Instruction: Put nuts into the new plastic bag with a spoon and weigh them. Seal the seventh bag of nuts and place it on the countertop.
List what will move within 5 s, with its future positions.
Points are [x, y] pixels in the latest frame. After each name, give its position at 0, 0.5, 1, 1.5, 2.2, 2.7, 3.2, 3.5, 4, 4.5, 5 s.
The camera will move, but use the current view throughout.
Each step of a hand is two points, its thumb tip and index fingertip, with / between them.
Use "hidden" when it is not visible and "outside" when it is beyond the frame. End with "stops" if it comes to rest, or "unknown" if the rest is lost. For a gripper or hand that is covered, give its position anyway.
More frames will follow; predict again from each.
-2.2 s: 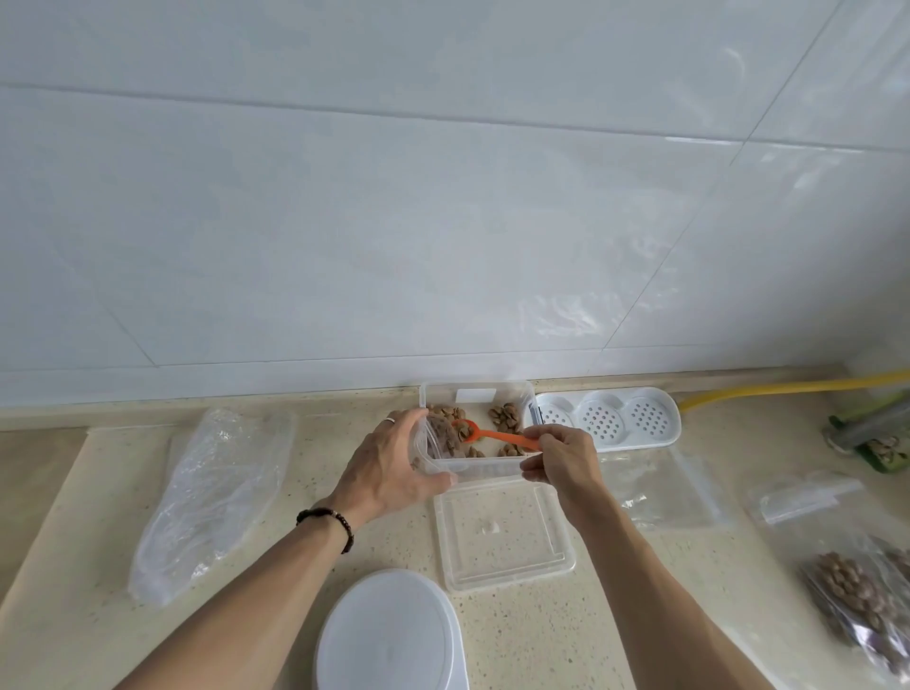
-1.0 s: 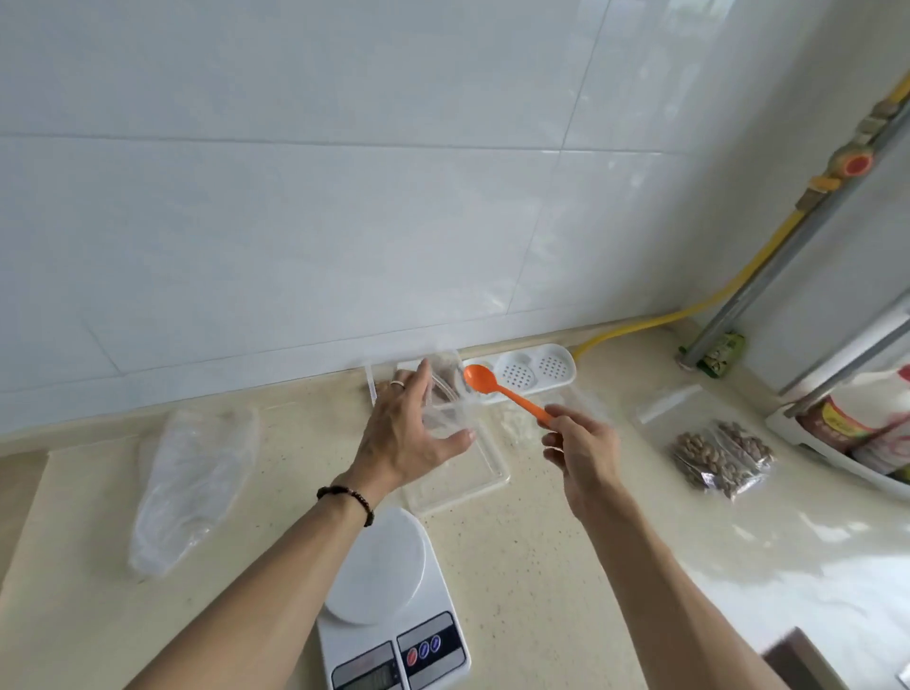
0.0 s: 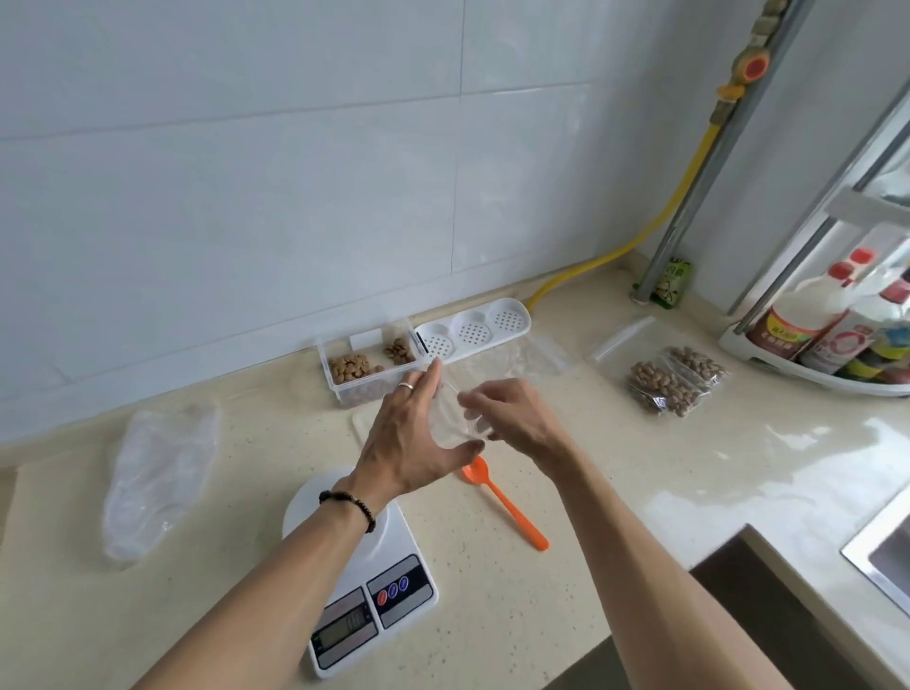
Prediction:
clear zip bag: [449, 420] [376, 429] [348, 506] [339, 518] [339, 518] [339, 518] [339, 518] [357, 490] [381, 395] [488, 379] [587, 354]
left hand: [485, 443]/[436, 353] [356, 444]/[353, 451] [288, 488]/[306, 476] [295, 561]/[269, 528] [301, 656]/[253, 591] [305, 596]/[268, 542] [368, 492]/[351, 454] [375, 461]/[354, 421] [372, 362]/[374, 365] [458, 340]/[458, 351] [533, 308]/[537, 319]
right hand: [467, 394]/[464, 415] [421, 379]/[411, 384] [408, 469]/[408, 473] [392, 476]/[391, 436] [383, 533]/[378, 475] [388, 506]/[391, 453] [422, 473]/[439, 454] [402, 464]/[400, 452] [420, 362]/[416, 359] [488, 328]/[493, 334] [572, 307]/[579, 310]

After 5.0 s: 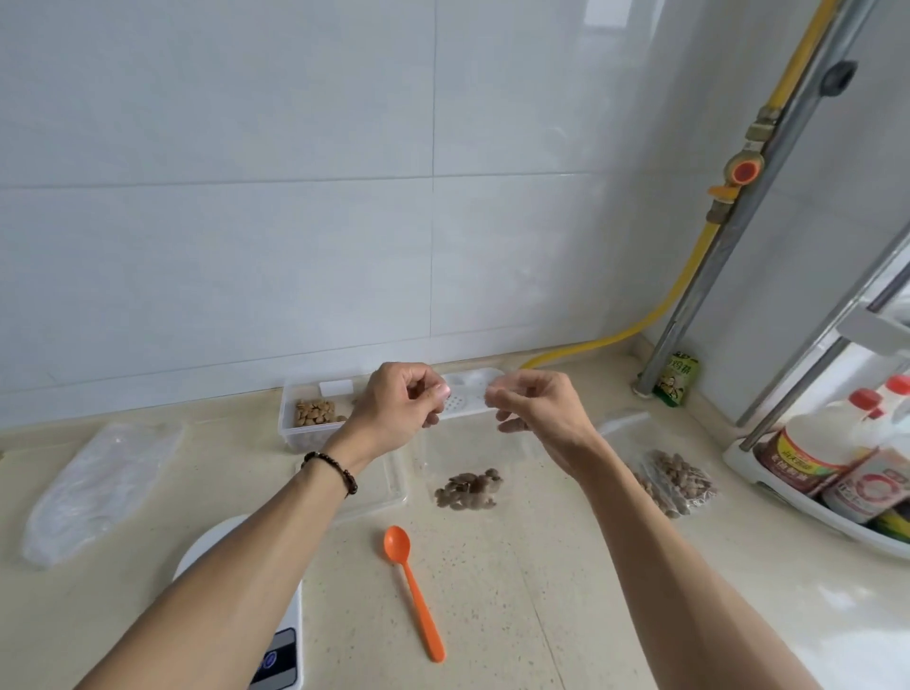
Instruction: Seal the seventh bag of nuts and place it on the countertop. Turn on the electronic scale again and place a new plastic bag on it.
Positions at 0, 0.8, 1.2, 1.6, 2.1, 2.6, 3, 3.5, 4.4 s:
clear zip bag: [471, 448] [540, 418] [558, 407] [645, 444] [650, 459] [652, 466] stops
clear zip bag: hidden hidden hidden hidden hidden hidden [490, 438] [483, 438] [253, 462]
left hand: [444, 387]/[445, 400] [530, 379]/[529, 390] [525, 362]/[530, 367] [594, 408]/[602, 406] [613, 418]/[612, 410] [548, 453]/[544, 427] [463, 469]/[447, 431] [458, 461]/[451, 442] [190, 474]/[180, 458]
right hand: [483, 394]/[487, 398] [547, 378]/[551, 396] [597, 437]/[595, 432] [699, 453]/[697, 448] [706, 475]/[704, 469] [606, 432]/[609, 414] [505, 441]/[519, 432] [517, 427]/[515, 427] [298, 470]/[310, 437]

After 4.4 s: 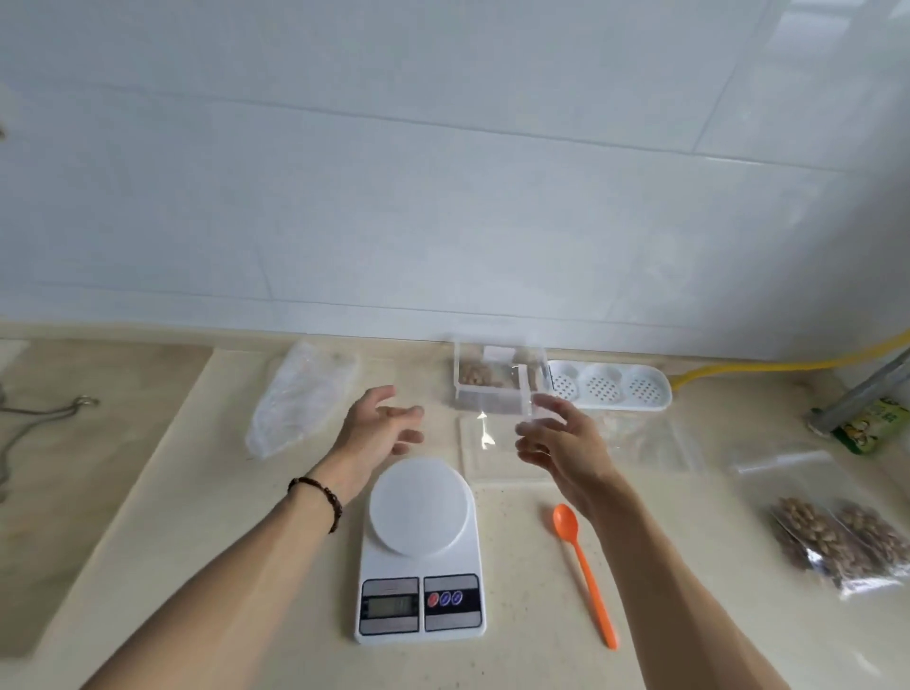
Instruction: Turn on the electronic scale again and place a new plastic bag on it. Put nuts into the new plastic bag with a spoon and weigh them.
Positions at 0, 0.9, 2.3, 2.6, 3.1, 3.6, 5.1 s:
orange plastic spoon: [586, 573] [586, 573] [586, 573] [586, 573] [573, 555] [551, 480] [498, 371]
clear zip bag: [472, 413] [419, 506] [419, 506] [419, 506] [419, 506] [469, 505] [446, 388]
left hand: [419, 410]/[398, 391] [359, 560]/[344, 520] [391, 658]/[367, 584] [432, 604]/[412, 536] [475, 527]/[461, 457] [498, 538]/[479, 439] [469, 407]/[457, 360]
right hand: [522, 431]/[528, 401] [492, 560]/[504, 527] [455, 647]/[462, 585] [534, 600]/[549, 564] [583, 578]/[576, 572] [542, 494]/[541, 498] [516, 372]/[504, 373]

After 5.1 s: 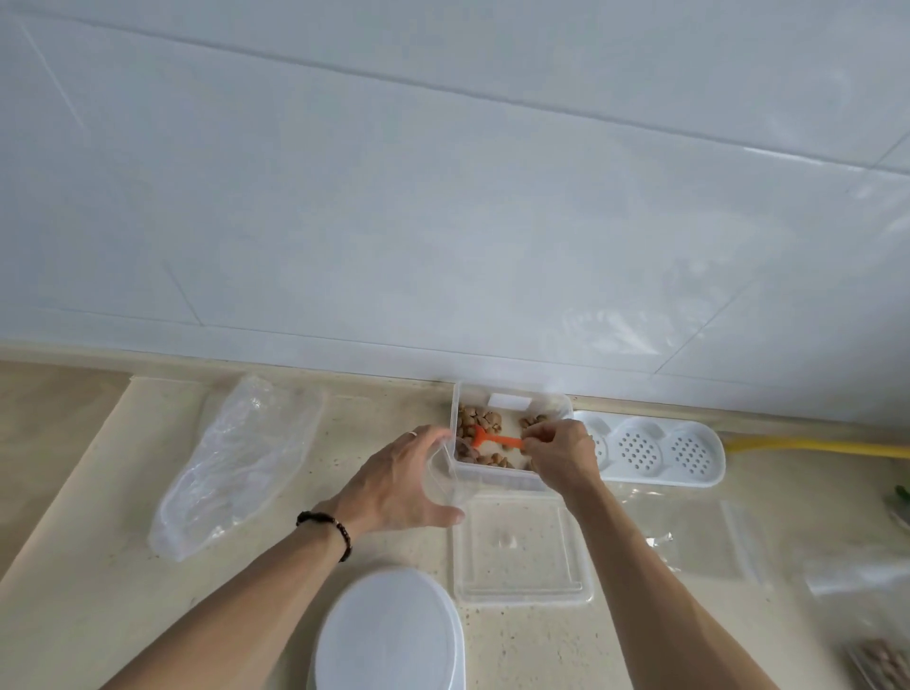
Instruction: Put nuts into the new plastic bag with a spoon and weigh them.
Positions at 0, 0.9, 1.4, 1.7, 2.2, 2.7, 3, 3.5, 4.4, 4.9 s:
orange plastic spoon: [509, 441] [547, 423] [559, 424] [570, 442] [509, 441] [547, 424] [530, 436] [560, 420] [521, 454] [567, 431]
clear zip bag: [437, 481] [453, 437] [466, 443] [437, 462] [435, 459] [444, 449] [452, 440] [440, 460] [440, 462] [455, 447]
left hand: [467, 512]/[454, 429] [486, 459]/[457, 384] [495, 467]/[463, 387] [475, 491]/[454, 407] [480, 485]/[456, 401] [484, 470]/[453, 393] [498, 453]/[467, 378] [484, 483]/[467, 404] [484, 485]/[466, 403] [495, 465]/[461, 385]
right hand: [533, 446]/[517, 446] [584, 446]/[573, 439] [588, 427]/[572, 419] [598, 445]/[580, 441] [540, 450]/[524, 442] [583, 446]/[569, 438] [565, 433]/[541, 429] [597, 426]/[570, 422] [548, 461]/[530, 453] [607, 452]/[590, 442]

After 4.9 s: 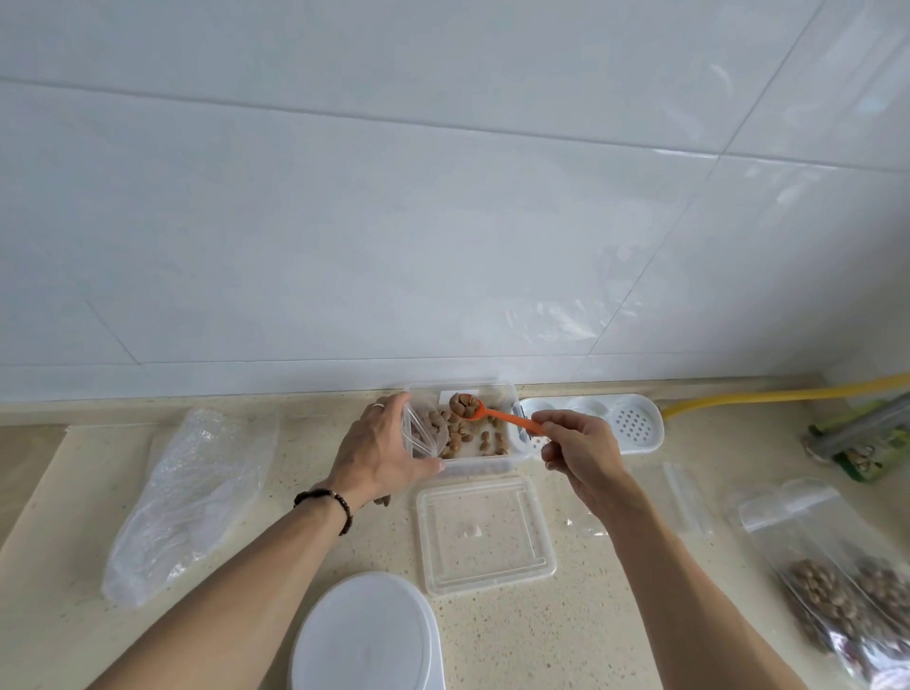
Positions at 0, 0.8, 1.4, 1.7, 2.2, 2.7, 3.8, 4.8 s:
orange plastic spoon: [508, 417] [517, 431] [459, 428] [476, 424] [466, 421] [541, 434] outside outside
clear zip bag: [408, 448] [393, 467] [383, 469] [387, 461] [397, 453] [440, 473] [595, 688] [401, 627]
left hand: [447, 459]/[408, 389] [436, 478]/[403, 407] [436, 480]/[404, 408] [435, 468]/[401, 402] [449, 450]/[413, 396] [506, 496]/[441, 387] outside/[612, 548] [374, 590]/[377, 579]
right hand: [548, 431]/[532, 424] [545, 430]/[523, 435] [490, 435]/[471, 426] [509, 440]/[492, 430] [507, 419]/[481, 418] [594, 473]/[574, 451] [654, 653]/[617, 681] [471, 628]/[479, 632]

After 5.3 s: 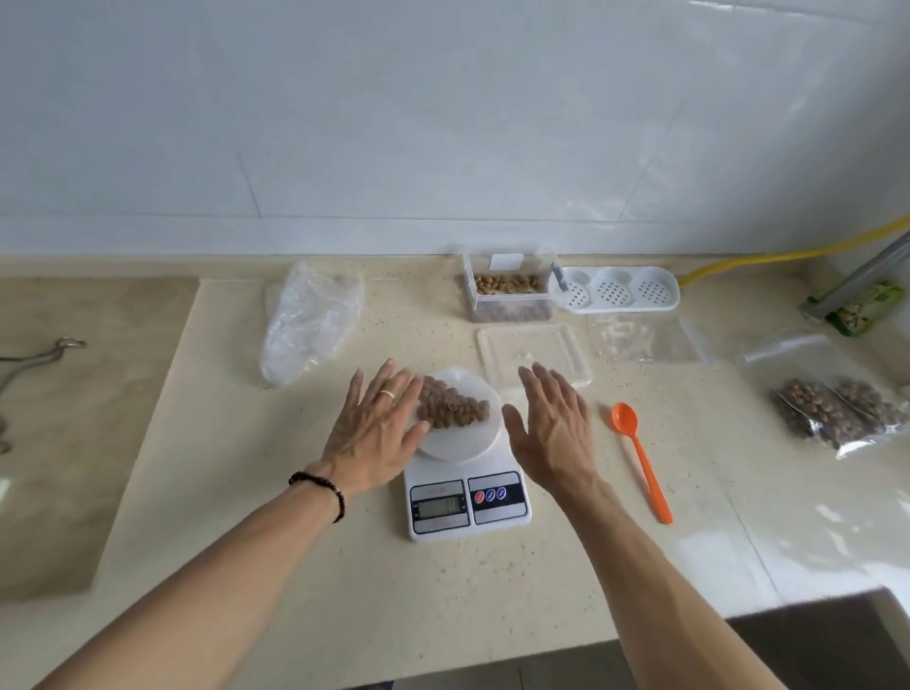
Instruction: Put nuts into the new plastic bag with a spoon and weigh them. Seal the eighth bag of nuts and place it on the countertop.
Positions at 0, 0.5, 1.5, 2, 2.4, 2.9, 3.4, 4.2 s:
clear zip bag: [464, 403] [464, 403] [464, 403] [496, 341] [544, 287] [659, 285] [740, 295] [693, 242]
left hand: [423, 418]/[413, 377] [402, 507]/[380, 442] [490, 398]/[479, 352] [523, 298]/[512, 279] [549, 248]/[548, 245] [639, 217]/[636, 235] [715, 193]/[718, 214] [662, 172]/[661, 184]
right hand: [508, 403]/[525, 364] [499, 452]/[510, 398] [549, 406]/[571, 400] [543, 339]/[539, 327] [594, 271]/[589, 279] [680, 233]/[675, 248] [761, 208]/[758, 223] [727, 184]/[725, 206]

